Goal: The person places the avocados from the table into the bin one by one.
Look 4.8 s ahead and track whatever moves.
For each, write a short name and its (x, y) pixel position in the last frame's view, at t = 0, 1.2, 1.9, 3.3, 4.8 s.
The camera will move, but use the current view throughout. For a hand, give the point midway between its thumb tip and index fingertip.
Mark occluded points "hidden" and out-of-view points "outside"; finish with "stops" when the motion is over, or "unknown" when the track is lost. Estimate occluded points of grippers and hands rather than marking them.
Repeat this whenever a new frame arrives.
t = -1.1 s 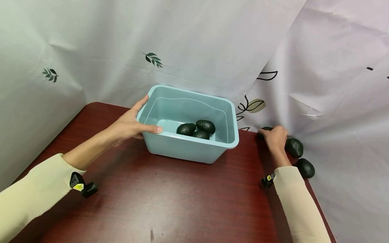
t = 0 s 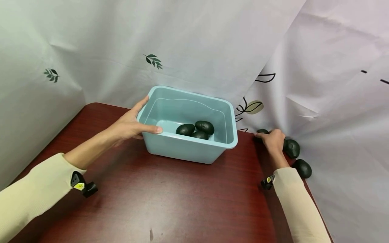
dark green avocado: (262, 136) (262, 130) (258, 124) (250, 110) (232, 102)
right hand: (261, 137) (262, 128) (259, 122) (250, 109) (232, 102)

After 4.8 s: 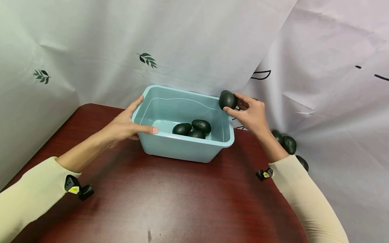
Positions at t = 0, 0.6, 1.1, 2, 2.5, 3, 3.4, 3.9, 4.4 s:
dark green avocado: (228, 101) (209, 124) (205, 136) stops
right hand: (228, 100) (222, 103) (223, 106) (231, 112) (237, 115) (245, 120) (252, 123) (262, 126) (272, 131)

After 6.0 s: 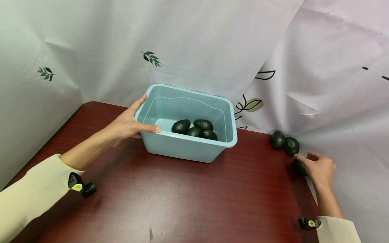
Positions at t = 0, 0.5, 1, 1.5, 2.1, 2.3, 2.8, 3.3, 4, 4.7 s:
dark green avocado: (300, 167) (301, 166) (298, 165) (299, 165) (305, 156) (305, 154) (304, 147) (302, 138) (290, 129) (279, 120)
right hand: (304, 155) (308, 161) (302, 163) (303, 163) (308, 157) (308, 154) (306, 147) (304, 138) (293, 129) (281, 120)

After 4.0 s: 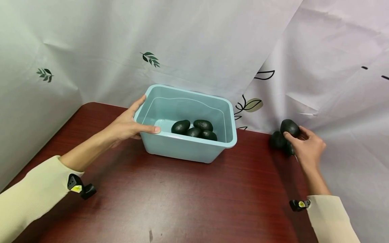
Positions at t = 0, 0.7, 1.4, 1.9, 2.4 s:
dark green avocado: (290, 129) (279, 120) (266, 112) (257, 107) (248, 102)
right hand: (292, 129) (281, 120) (267, 112) (258, 107) (250, 103)

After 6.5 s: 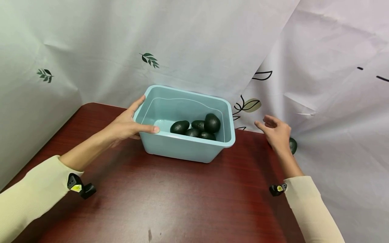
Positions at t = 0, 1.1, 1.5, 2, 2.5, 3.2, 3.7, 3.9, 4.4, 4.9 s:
dark green avocado: (275, 140) (275, 140) (275, 140) (275, 139) (269, 138) (268, 137) (265, 136) (264, 133) (261, 125) (257, 115)
right hand: (259, 119) (275, 126) (281, 131) (279, 135) (271, 137) (270, 138) (267, 137) (266, 134) (262, 126) (258, 115)

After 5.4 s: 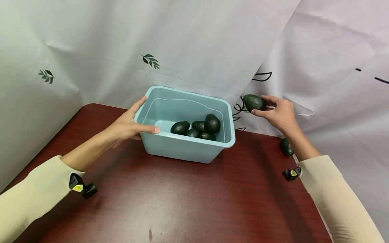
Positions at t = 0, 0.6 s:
dark green avocado: (254, 103) (244, 92)
right hand: (256, 104) (245, 93)

